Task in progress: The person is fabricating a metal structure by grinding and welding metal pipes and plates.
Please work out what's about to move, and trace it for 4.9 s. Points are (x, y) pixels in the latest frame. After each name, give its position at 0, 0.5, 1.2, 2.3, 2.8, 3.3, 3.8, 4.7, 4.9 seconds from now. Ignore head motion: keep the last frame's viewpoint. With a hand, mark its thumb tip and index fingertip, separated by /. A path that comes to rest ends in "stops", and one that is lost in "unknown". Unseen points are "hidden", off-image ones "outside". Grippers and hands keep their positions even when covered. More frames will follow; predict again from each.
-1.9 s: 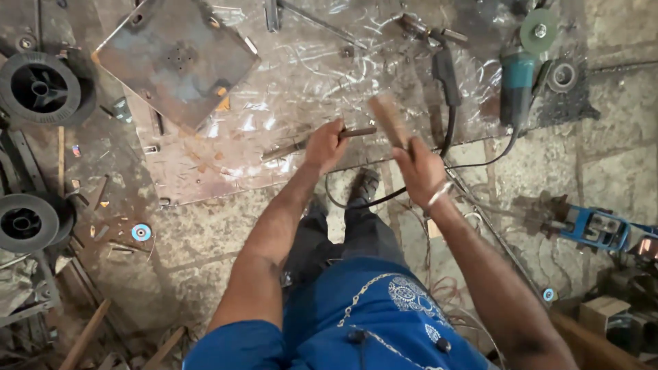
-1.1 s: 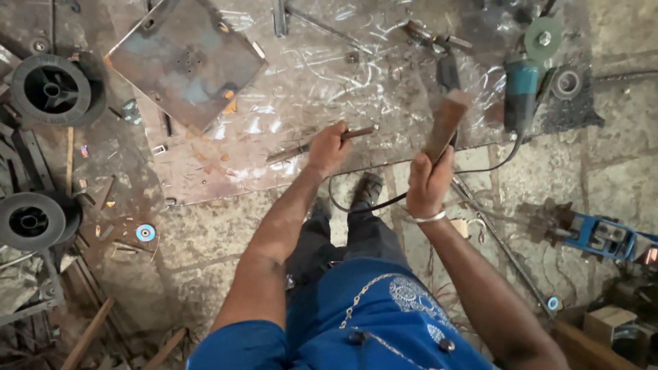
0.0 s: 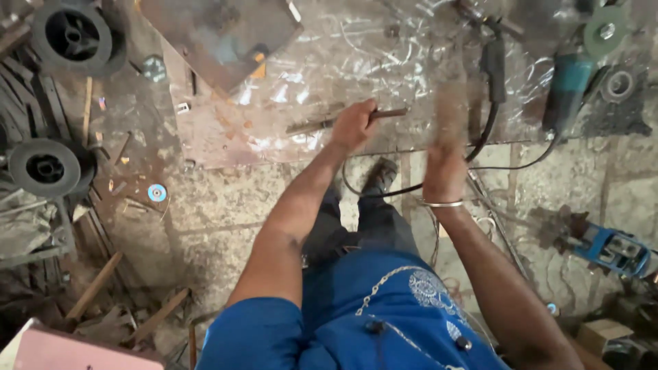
L-shaped metal pipe and rod assembly: (326, 124) (356, 97) (340, 102) (133, 266) (154, 368) (170, 368) (231, 298) outside outside
rusty flat metal bar: (448, 118) (432, 145) (437, 157) (457, 128) (427, 130) (384, 129) (416, 126) (488, 174) (485, 186)
left hand: (378, 120)/(373, 113) (338, 124)/(338, 111) (369, 157)/(376, 142) (251, 292)/(266, 263) (218, 366)/(231, 322) (207, 331)/(200, 317) (295, 262)/(292, 230) outside outside
right hand: (427, 146)/(437, 145) (427, 164)/(428, 178) (435, 168)/(430, 180) (457, 141)/(453, 153) (435, 143)/(438, 154) (397, 141)/(401, 149) (425, 143)/(426, 154) (472, 189)/(460, 194) (469, 198)/(456, 202)

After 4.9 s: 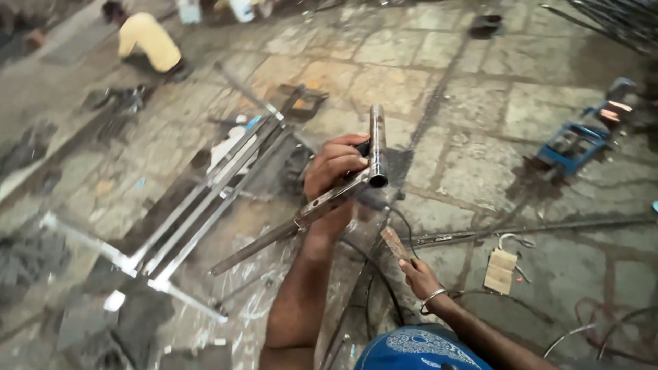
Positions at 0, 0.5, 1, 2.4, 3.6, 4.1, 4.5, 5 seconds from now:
L-shaped metal pipe and rod assembly: (323, 206) (339, 192) (315, 201) (299, 369) (296, 337) (285, 354) (268, 359) (280, 368)
rusty flat metal bar: (395, 246) (394, 250) (386, 236) (246, 322) (284, 265) (277, 279) stops
black welding torch: (292, 239) (292, 239) (292, 239) (292, 239) (292, 239) (292, 239) (289, 248) (274, 264)
left hand: (369, 173)/(363, 161) (398, 180)/(391, 167) (374, 185)/(367, 171) (297, 318)/(296, 324) (306, 339)/(292, 338) (306, 362)/(296, 358) (292, 363)/(285, 361) outside
right hand: (400, 261)/(404, 270) (393, 267)/(397, 279) (391, 254)/(396, 264) (329, 293)/(342, 289) (334, 254)/(341, 248) (338, 231)/(335, 213) (333, 240)/(329, 222) (321, 250)/(317, 241)

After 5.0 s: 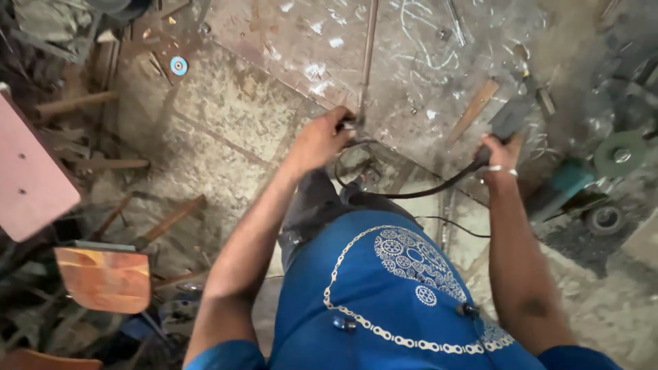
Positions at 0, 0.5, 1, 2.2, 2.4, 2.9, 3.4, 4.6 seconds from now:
L-shaped metal pipe and rod assembly: (363, 101) (367, 105) (380, 114) (383, 118) (385, 119) (380, 128) (377, 130) (383, 124)
black welding torch: (511, 116) (456, 147) (408, 140) (364, 125) (363, 124) (366, 128) (368, 135) (381, 128)
left hand: (354, 136)/(353, 120) (359, 126)/(347, 105) (344, 127)/(345, 115) (350, 141)/(343, 130) (347, 136)/(344, 131) (344, 139)/(344, 140) (344, 140)/(344, 138) (353, 143)/(341, 134)
right hand: (487, 135)/(501, 130) (505, 157)/(469, 149) (453, 175)/(449, 192) (418, 173)/(422, 190) (418, 172)/(421, 189) (421, 173)/(426, 190) (422, 176)/(428, 190) (432, 173)/(434, 187)

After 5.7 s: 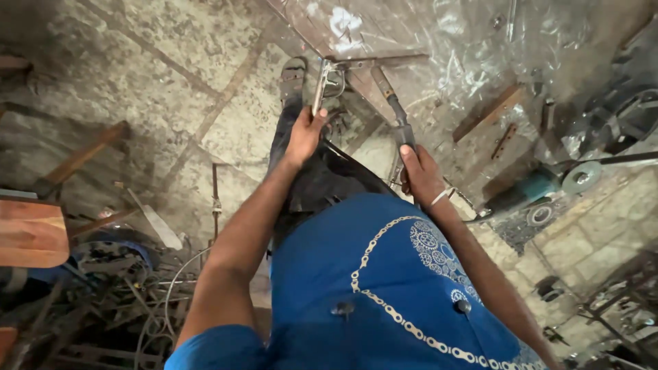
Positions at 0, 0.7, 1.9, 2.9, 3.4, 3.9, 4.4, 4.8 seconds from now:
left hand: (324, 113)/(320, 119) (327, 113)/(322, 118) (328, 108)/(324, 106) (329, 111)/(323, 116) (327, 112)/(322, 117) (328, 114)/(323, 120) stops

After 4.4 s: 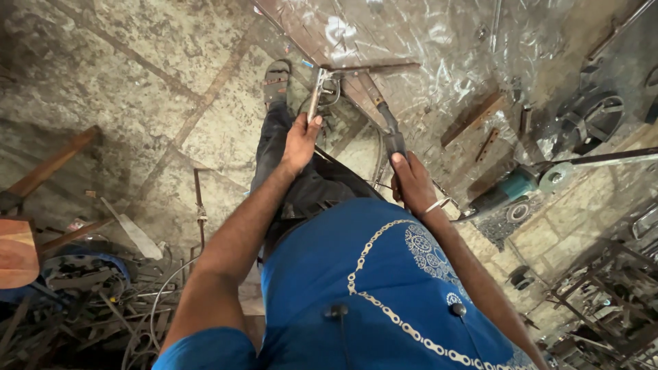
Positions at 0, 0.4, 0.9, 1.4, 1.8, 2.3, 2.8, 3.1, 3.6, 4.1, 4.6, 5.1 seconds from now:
L-shaped metal pipe and rod assembly: (342, 70) (343, 69) (343, 67) (344, 73) (340, 75) (326, 91) (350, 76) (346, 76) (334, 78) (343, 72) (354, 51) (406, 59)
black welding torch: (395, 144) (403, 135) (400, 112) (393, 144) (386, 145) (391, 147) (400, 148) (391, 150) (390, 151) (398, 151) (450, 121) (518, 28)
left hand: (319, 118)/(315, 124) (321, 117)/(316, 124) (320, 115)/(315, 120) (323, 119)/(316, 125) (320, 120)/(321, 118) (326, 118)/(320, 120) (329, 118)/(322, 125) (327, 117)/(320, 123) (329, 116)/(321, 117) (334, 111)/(325, 118) (322, 102)/(318, 109) (283, 83)/(287, 107)
right hand: (397, 155)/(394, 168) (405, 148)/(399, 159) (400, 126)/(394, 138) (399, 154)/(398, 169) (398, 152)/(397, 167) (400, 153)/(400, 165) (406, 154)/(404, 166) (401, 154)/(399, 166) (402, 152)/(401, 165) (408, 149)/(406, 165) (440, 126)/(432, 134) (501, 14)/(488, 21)

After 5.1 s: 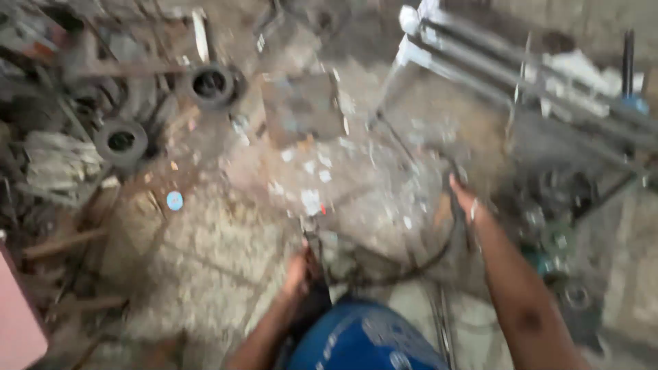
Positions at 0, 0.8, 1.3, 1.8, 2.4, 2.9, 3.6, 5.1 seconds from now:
L-shaped metal pipe and rod assembly: (317, 213) (330, 194) (299, 143) (322, 147) (322, 147) (322, 147) (322, 147) (357, 173)
black welding torch: (453, 183) (436, 163) (436, 163) (436, 163) (436, 163) (436, 163) (436, 163) hidden
teal angle grinder with green disc: (539, 262) (539, 262) (539, 262) (539, 262) (506, 213) (419, 251) (422, 229) (419, 201)
left hand: (304, 240)/(307, 255) (306, 210)/(318, 223) (294, 175)/(294, 186) (261, 199)/(251, 191) (319, 237)/(315, 230) (420, 288)/(401, 265) (407, 299)/(423, 265) (345, 206)/(352, 220)
right hand: (451, 175)/(451, 180) (417, 259)/(439, 245) (427, 303)/(448, 299) (475, 237)/(476, 240) (459, 215)/(460, 217) (465, 246)/(439, 226) (453, 250)/(436, 246) (436, 251)/(440, 247)

